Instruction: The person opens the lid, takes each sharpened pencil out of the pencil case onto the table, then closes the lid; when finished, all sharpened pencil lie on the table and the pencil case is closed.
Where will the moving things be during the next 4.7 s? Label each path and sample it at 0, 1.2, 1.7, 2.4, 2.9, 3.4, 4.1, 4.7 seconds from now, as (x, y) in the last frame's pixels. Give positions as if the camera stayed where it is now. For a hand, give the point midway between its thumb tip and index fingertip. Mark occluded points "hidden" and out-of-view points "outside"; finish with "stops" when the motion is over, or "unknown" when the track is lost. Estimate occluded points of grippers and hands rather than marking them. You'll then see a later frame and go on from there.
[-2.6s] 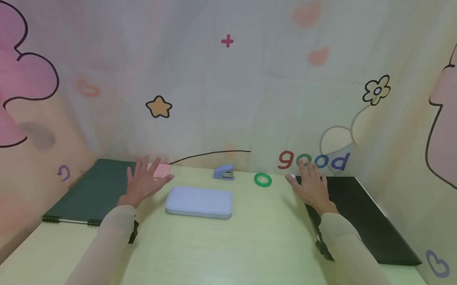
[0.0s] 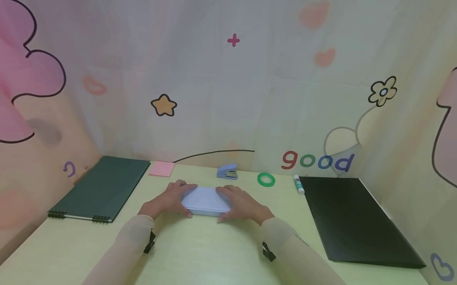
left hand: (200, 196) (200, 195) (200, 196) (200, 196) (200, 196) (201, 195) (195, 189) (190, 184)
right hand: (219, 200) (219, 200) (219, 201) (220, 200) (219, 199) (223, 195) (226, 184) (227, 179)

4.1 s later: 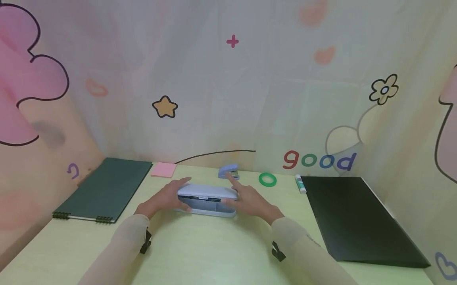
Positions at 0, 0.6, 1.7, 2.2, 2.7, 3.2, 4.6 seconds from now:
right hand: (227, 184) (228, 180) (233, 164) (234, 161) (235, 160) (237, 152) (214, 193)

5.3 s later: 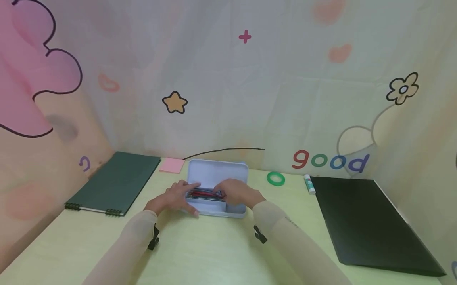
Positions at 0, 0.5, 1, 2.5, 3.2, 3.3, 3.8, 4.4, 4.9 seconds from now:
right hand: (222, 193) (224, 194) (229, 193) (280, 198) (286, 200) (285, 201) (279, 196) (231, 188) (221, 192)

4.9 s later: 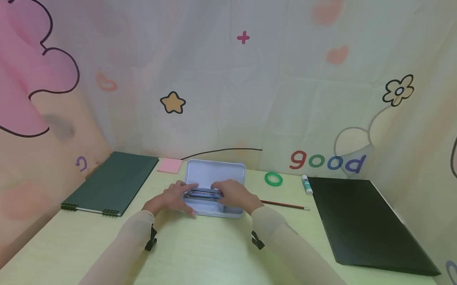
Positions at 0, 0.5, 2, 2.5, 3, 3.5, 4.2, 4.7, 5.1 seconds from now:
light blue pencil: hidden hidden (255, 197) (275, 203) (275, 206) (275, 205) (280, 206) stops
right hand: (219, 192) (217, 195) (259, 195) (282, 203) (283, 203) (283, 201) (271, 194) (237, 188) (220, 193)

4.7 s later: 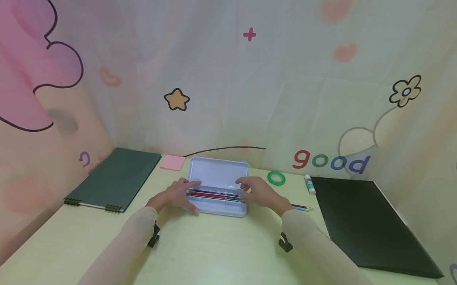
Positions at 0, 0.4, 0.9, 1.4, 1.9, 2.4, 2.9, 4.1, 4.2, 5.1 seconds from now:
crimson pencil: (215, 195) (215, 195) (215, 195) (214, 195) (216, 195) (226, 195) (234, 195) (285, 208) stops
right hand: (239, 187) (223, 191) (218, 191) (217, 193) (218, 194) (227, 194) (234, 193) (281, 203) stops

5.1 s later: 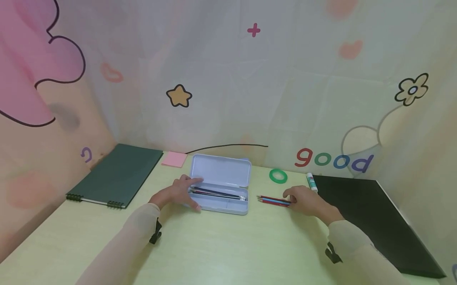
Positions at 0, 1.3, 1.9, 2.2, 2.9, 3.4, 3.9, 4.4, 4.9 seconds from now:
dark green pencil: (217, 196) (217, 196) (217, 195) (219, 195) (224, 196) (235, 194) (258, 195) (279, 204) (284, 208)
right hand: (283, 199) (223, 189) (219, 192) (219, 193) (228, 190) (236, 193) (257, 194) (277, 202) (285, 205)

